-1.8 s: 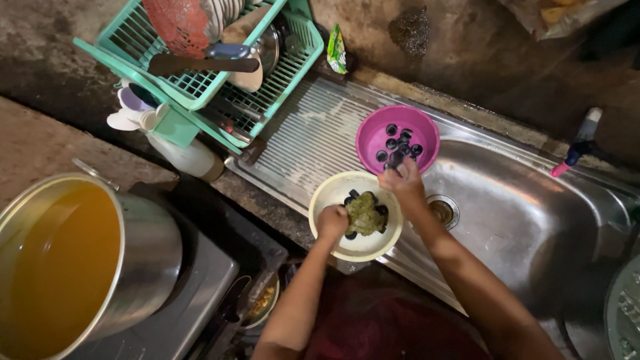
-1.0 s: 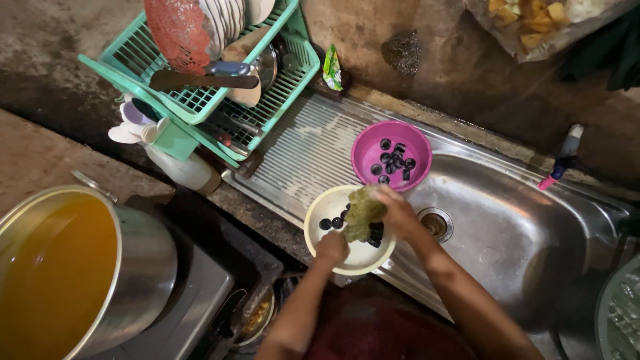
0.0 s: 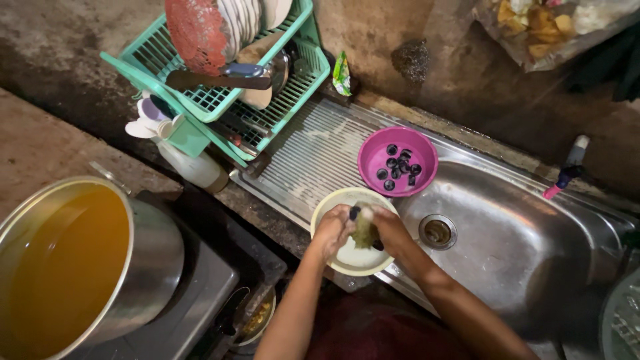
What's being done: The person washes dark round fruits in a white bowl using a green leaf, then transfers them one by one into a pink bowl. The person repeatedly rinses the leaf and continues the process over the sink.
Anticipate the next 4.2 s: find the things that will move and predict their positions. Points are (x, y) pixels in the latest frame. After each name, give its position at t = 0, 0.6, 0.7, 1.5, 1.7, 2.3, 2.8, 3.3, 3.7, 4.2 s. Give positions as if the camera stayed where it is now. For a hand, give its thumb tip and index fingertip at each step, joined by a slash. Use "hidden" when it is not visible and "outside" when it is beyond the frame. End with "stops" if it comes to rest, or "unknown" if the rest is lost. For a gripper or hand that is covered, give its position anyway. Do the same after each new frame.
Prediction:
small dark round piece: (354, 212) (366, 203) (368, 202) (386, 188) stops
small dark round piece: hidden hidden hidden hidden hidden (341, 229) (348, 219) (356, 208) hidden hidden
left hand: (349, 209)/(354, 209) (351, 206)/(355, 206) (352, 207)/(355, 209) (351, 218)/(350, 219) (341, 240)/(337, 237) (341, 233)/(339, 225) (359, 212)/(360, 209) (349, 201)/(353, 201) (346, 197)/(352, 204) (345, 197)/(355, 198)
right hand: (368, 212)/(362, 208) (363, 227)/(355, 217) (363, 219)/(355, 213) (385, 194)/(386, 183) (370, 217)/(368, 212) (365, 224)/(366, 210) (369, 209)/(364, 201) (369, 203)/(357, 204) (359, 217)/(355, 210) (369, 218)/(356, 214)

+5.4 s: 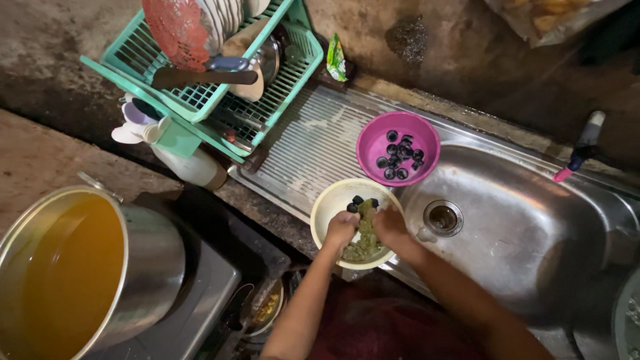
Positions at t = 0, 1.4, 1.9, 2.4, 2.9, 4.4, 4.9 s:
green leaf-like scrubber: (364, 236) (354, 229) (360, 223) (369, 214) (368, 232) (371, 205) (371, 209)
left hand: (358, 214)/(358, 222) (342, 198)/(353, 209) (340, 200)/(347, 201) (359, 207)/(365, 201) (343, 201)/(350, 200) (346, 206)/(347, 207) (367, 204)/(371, 202)
right hand: (379, 221)/(380, 221) (357, 218)/(352, 213) (358, 217)/(363, 212) (371, 210)/(363, 211) (364, 211)/(365, 198) (373, 197)/(368, 195) (382, 189)/(377, 185)

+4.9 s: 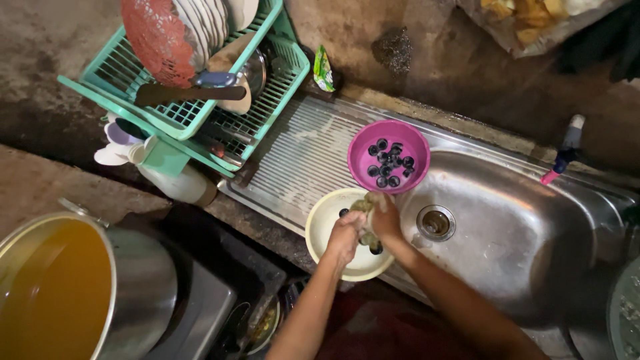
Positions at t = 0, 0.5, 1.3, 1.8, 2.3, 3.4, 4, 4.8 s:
green leaf-like scrubber: (367, 222) (366, 240) (370, 241) (350, 252) (350, 252) (341, 249) (345, 228) (357, 228)
left hand: (363, 216)/(367, 214) (348, 202)/(355, 208) (358, 214)/(365, 210) (355, 215)/(347, 212) (363, 255)/(361, 251) (326, 227)/(325, 222) (329, 203)/(350, 211) (343, 221)/(349, 219)
right hand: (376, 201)/(371, 197) (363, 219)/(357, 219) (368, 217)/(363, 214) (351, 237)/(356, 209) (363, 224)/(361, 226) (358, 248)/(353, 239) (349, 232)/(346, 221) (349, 221)/(352, 213)

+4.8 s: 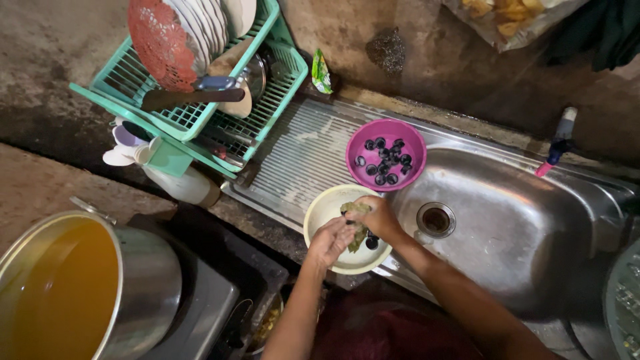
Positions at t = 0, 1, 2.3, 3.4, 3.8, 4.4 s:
green leaf-like scrubber: (355, 222) (344, 218) (347, 233) stops
left hand: (342, 217)/(348, 215) (337, 218)/(337, 211) (351, 252)/(349, 247) (326, 222)/(329, 215) (320, 219)/(322, 213) (330, 219)/(332, 212)
right hand: (347, 216)/(350, 209) (345, 223)/(338, 210) (370, 244)/(369, 244) (354, 225)/(351, 221) (343, 260)/(337, 252) (336, 231)/(340, 212)

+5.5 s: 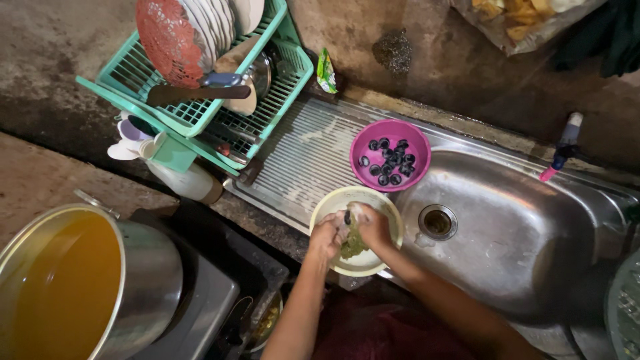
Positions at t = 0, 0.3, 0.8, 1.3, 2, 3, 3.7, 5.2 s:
green leaf-like scrubber: (353, 240) (340, 242) (340, 242) (341, 236) (346, 244) (341, 234) (341, 229) (349, 241)
left hand: (339, 213)/(343, 212) (341, 209)/(344, 210) (364, 234)/(370, 217) (354, 261)/(351, 255) (339, 223)/(337, 216) (334, 218)/(335, 210) (335, 213)/(340, 213) (352, 236)/(354, 228)
right hand: (357, 217)/(351, 204) (348, 234)/(344, 225) (387, 184)/(383, 178) (363, 243)/(363, 243) (349, 227)/(348, 213) (339, 226)/(337, 212) (345, 221)/(345, 212) (364, 219)/(366, 218)

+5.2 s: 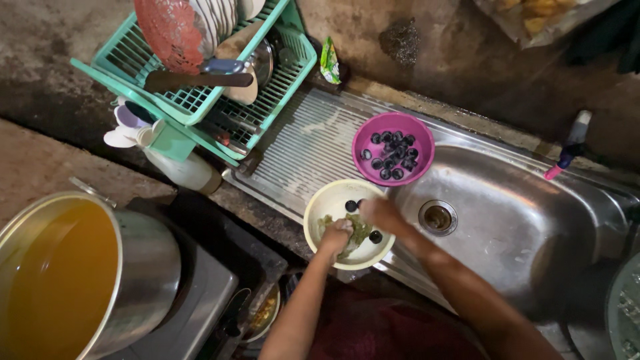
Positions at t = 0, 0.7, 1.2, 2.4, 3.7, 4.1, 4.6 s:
small dark round piece: hidden (334, 213) (332, 213) (338, 215) (353, 207) hidden hidden
left hand: (352, 229)/(354, 222) (328, 206)/(333, 202) (327, 211)/(331, 205) (334, 209)/(336, 206) (345, 214)/(348, 212) (354, 231)/(355, 225) (348, 227)/(352, 224)
right hand: (364, 212)/(366, 212) (351, 213)/(348, 212) (348, 227)/(351, 221) (357, 213)/(354, 209) (353, 213)/(352, 204) (365, 210)/(368, 208) (360, 224)/(362, 214)

